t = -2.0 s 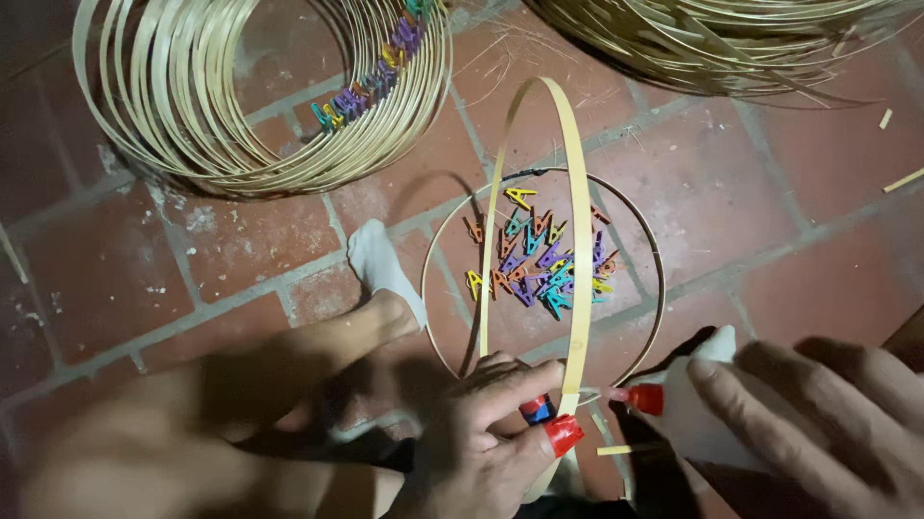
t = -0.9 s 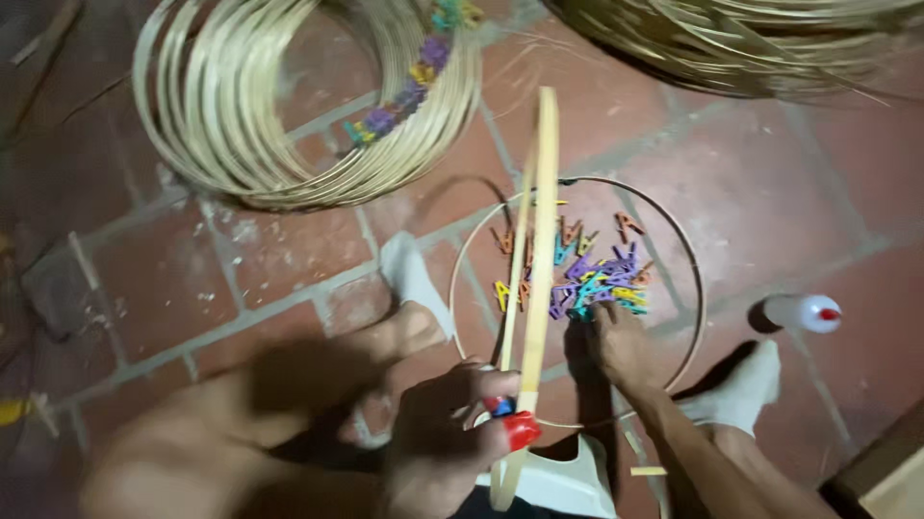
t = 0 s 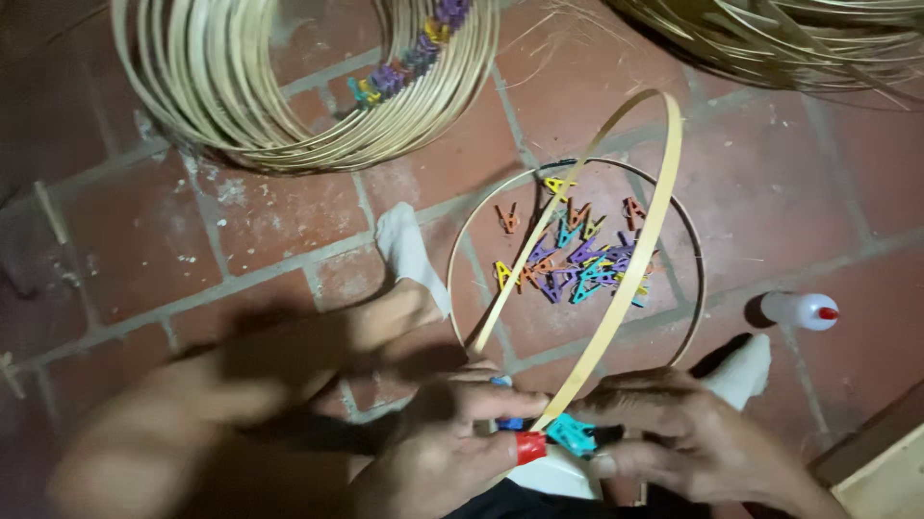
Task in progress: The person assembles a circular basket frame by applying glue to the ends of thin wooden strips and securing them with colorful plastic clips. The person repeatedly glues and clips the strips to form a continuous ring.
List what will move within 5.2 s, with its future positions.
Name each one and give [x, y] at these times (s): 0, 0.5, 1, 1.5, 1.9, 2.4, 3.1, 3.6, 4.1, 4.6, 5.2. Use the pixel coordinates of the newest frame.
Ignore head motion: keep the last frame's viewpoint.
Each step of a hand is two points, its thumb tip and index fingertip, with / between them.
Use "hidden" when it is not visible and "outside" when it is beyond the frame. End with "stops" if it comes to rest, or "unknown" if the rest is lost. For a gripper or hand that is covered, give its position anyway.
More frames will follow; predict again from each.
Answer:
thin wooden strip: [635, 274] [647, 264] [655, 269] [698, 347] [664, 408] [628, 261] [605, 247] outside [250, 75] hidden hidden
thin wooden strip: hidden hidden hidden hidden hidden hidden hidden hidden hidden outside [744, 104]
teal plastic clip: [572, 434] [565, 430] [560, 401] [564, 447] [555, 493] outside [482, 413] [330, 85] [337, 108] [345, 102] [345, 102]
orange plastic clip: hidden hidden hidden hidden [901, 277] [571, 390] [418, 291] [343, 157] [325, 124] [334, 113] [334, 113]
left hand: [526, 447]/[525, 404] [503, 427]/[511, 398] [501, 397]/[497, 379] [528, 413]/[527, 403] [535, 458]/[532, 443] [534, 479]/[535, 469] [426, 370]/[432, 339] [281, 96]/[283, 95] [308, 130]/[306, 123] [456, 186]/[453, 183] [553, 123]/[557, 143]
right hand: [595, 466]/[570, 409] [638, 258]/[635, 237] [651, 257]/[653, 254] [635, 331]/[641, 315] [876, 289]/[871, 285] [557, 414]/[549, 361] [841, 244]/[839, 208] [648, 248]/[640, 248] [776, 165]/[772, 168] outside [818, 141]/[857, 130]

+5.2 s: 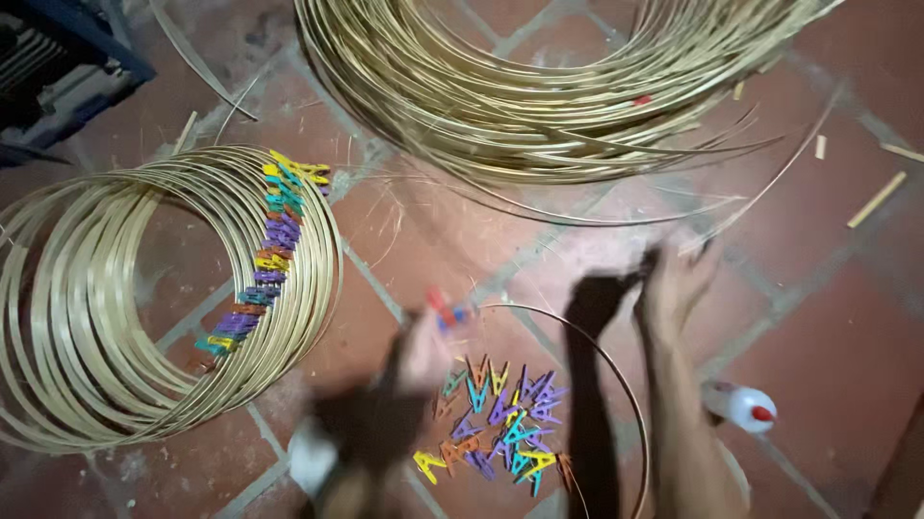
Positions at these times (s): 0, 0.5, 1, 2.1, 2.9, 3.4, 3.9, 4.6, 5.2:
thin wooden strip: [592, 223] outside outside outside outside outside outside outside outside
left hand: [420, 308]/[436, 317] [321, 298]/[320, 282] [326, 381]/[323, 363] [382, 382]/[382, 364] [430, 340]/[442, 334] [502, 331]/[507, 338] [481, 304]/[491, 307] outside outside
right hand: [669, 245]/[699, 222] [694, 438]/[687, 395] [678, 411]/[670, 390] [676, 423]/[671, 410] [554, 336]/[546, 328] [535, 336]/[536, 342] [554, 326]/[545, 323] outside outside

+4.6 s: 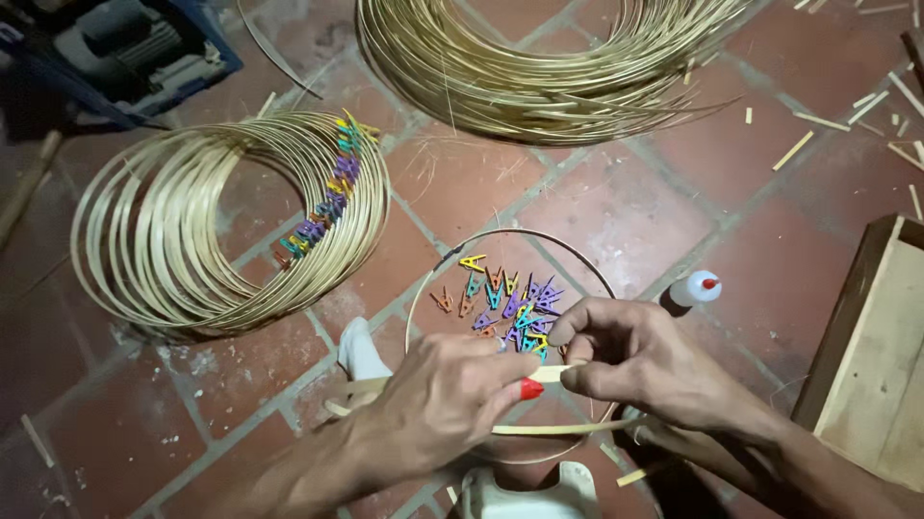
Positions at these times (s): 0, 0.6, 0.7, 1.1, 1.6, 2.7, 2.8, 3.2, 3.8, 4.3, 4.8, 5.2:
white glue bottle with red cap: [696, 288] [696, 288] [693, 288] [681, 287] [664, 282] [583, 323] [591, 314] [656, 250] [678, 286] stops
thin wooden strip: [534, 430] [638, 229] [535, 261] [442, 256] [460, 266] [498, 256] [500, 256] [475, 268] [477, 262] [504, 252] [527, 257] [510, 250]
orange plastic clip: [564, 351] [564, 351] [564, 351] [564, 351] [564, 351] [564, 351] [564, 351] [564, 351] [567, 347] [517, 364] [502, 368] [502, 354]
left hand: [528, 388]/[532, 372] [521, 394]/[531, 378] [500, 369]/[507, 352] [473, 350]/[475, 331] [477, 354]/[481, 330] [502, 367]/[497, 324] [502, 368]/[497, 324] [485, 366]/[479, 323] [485, 372]/[479, 334] [485, 384]/[485, 349] [494, 393]/[493, 359] [472, 383]/[481, 351]
right hand: [570, 378]/[555, 352] [556, 356]/[551, 344] [638, 278]/[641, 275] [692, 291]/[727, 266] [645, 290]/[668, 262] [602, 350]/[563, 295] [608, 340]/[577, 286] [646, 274]/[670, 240] [571, 354]/[587, 339] [561, 371]/[540, 343] [538, 389]/[516, 358] [566, 311]/[551, 302]

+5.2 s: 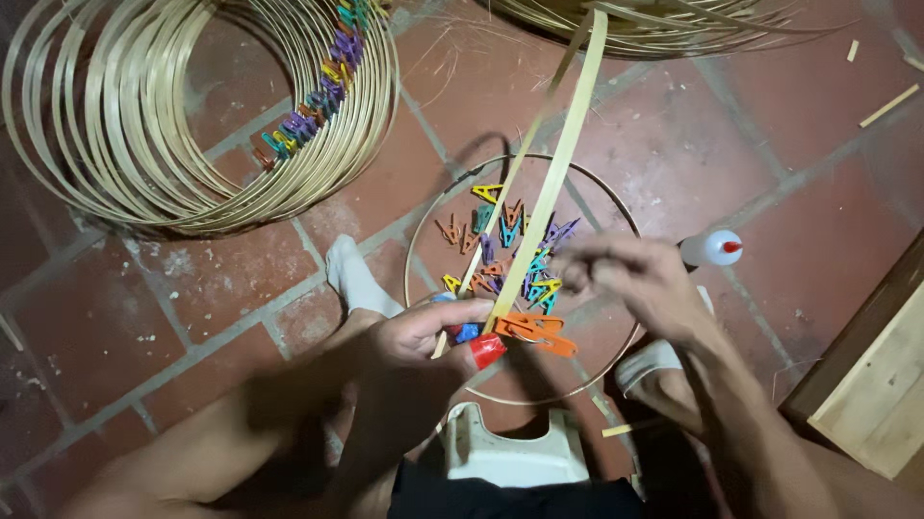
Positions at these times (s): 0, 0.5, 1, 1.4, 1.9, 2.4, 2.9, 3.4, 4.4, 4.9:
thin wooden strip: [549, 195] [613, 232] [480, 224] [453, 250] [200, 71] [112, 131] [176, 153] hidden hidden hidden
thin wooden strip: hidden hidden hidden hidden hidden hidden hidden outside [491, 327] [471, 395]
orange plastic clip: [534, 333] [551, 381] [559, 511] outside [115, 215] [250, 159] [275, 155] [268, 150] stops
purple plastic clip: hidden [567, 240] [623, 329] [518, 388] outside [221, 163] [256, 160] stops
left hand: [484, 350]/[496, 312] [505, 374]/[511, 351] [525, 417]/[540, 402] [508, 429]/[509, 408] [110, 232]/[112, 218] [228, 189]/[234, 183] [236, 206]/[233, 198] [375, 222]/[375, 223] [439, 249]/[451, 246] [356, 189]/[356, 183]
right hand: [594, 270]/[577, 258] [574, 246]/[579, 251] [661, 317]/[654, 268] [537, 376]/[514, 314] [619, 157]/[611, 146] [602, 213]/[593, 219] [760, 49]/[735, 65] outside [773, 179]/[775, 156] [629, 241]/[632, 226]

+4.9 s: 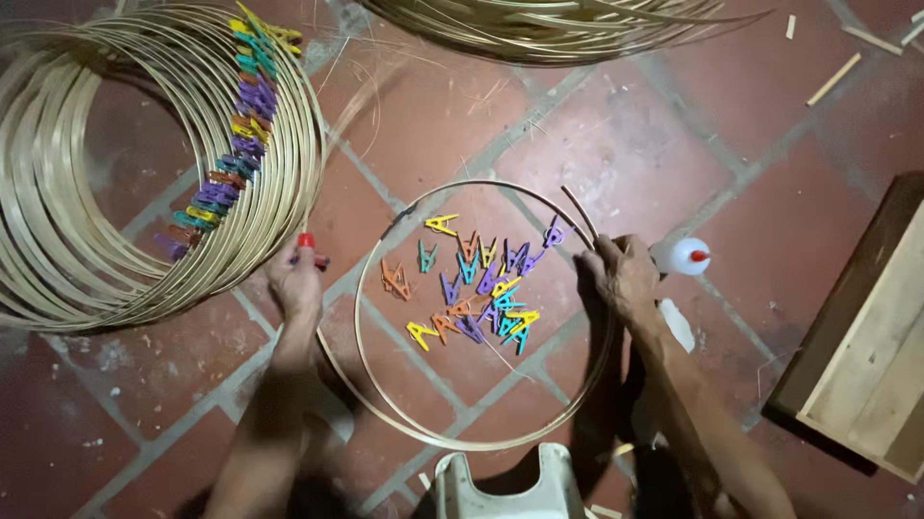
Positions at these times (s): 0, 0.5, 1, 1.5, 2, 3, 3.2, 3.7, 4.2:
thin wooden strip: [462, 447] [521, 457] [514, 463] [482, 421] [471, 412] [488, 448] [480, 489] outside [658, 308]
left hand: [304, 244]/[303, 236] [332, 254]/[328, 242] [378, 259]/[390, 252] [498, 193]/[495, 209] [534, 212]/[529, 223] [495, 201]/[507, 198] [509, 366]/[537, 346] outside outside
right hand: [599, 256]/[600, 239] [626, 259]/[623, 248] [591, 256]/[586, 245] [577, 243]/[574, 233] [563, 238]/[557, 241] [596, 267]/[593, 272] [592, 365]/[594, 372] outside outside/[539, 517]

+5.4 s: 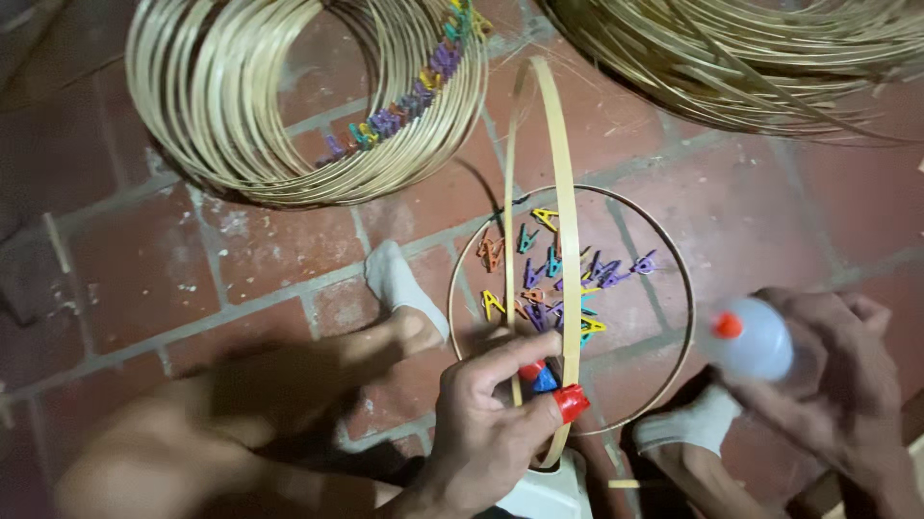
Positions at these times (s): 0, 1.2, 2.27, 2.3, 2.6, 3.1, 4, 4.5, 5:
white glue bottle with red cap: [751, 339] [751, 419] [796, 330] [796, 330] [796, 330] [796, 330] [796, 330] [796, 330] hidden
thin wooden strip: [569, 252] [607, 280] [542, 260] [542, 259] [560, 256] [607, 273] [570, 273] [613, 290] [581, 242]
purple plastic clip: [644, 264] [644, 264] [658, 269] [655, 271] [626, 291] [603, 411] [576, 394] [598, 412] [622, 465]
purple plastic clip: hidden hidden hidden hidden hidden hidden hidden [638, 291] [629, 391]
left hand: [572, 400]/[565, 344] [597, 435]/[592, 380] [540, 403]/[536, 363] [536, 401]/[531, 359] [534, 400]/[539, 355] [552, 433]/[565, 381] [516, 405]/[523, 359] [542, 421]/[540, 399] [571, 462]/[580, 441]
right hand: [725, 383]/[775, 309] [743, 484]/[759, 375] [672, 274]/[667, 251] [667, 270]/[664, 249] [648, 313]/[638, 292] [642, 422]/[616, 382] [565, 307]/[568, 301] [647, 295]/[641, 285] [642, 396]/[604, 366]

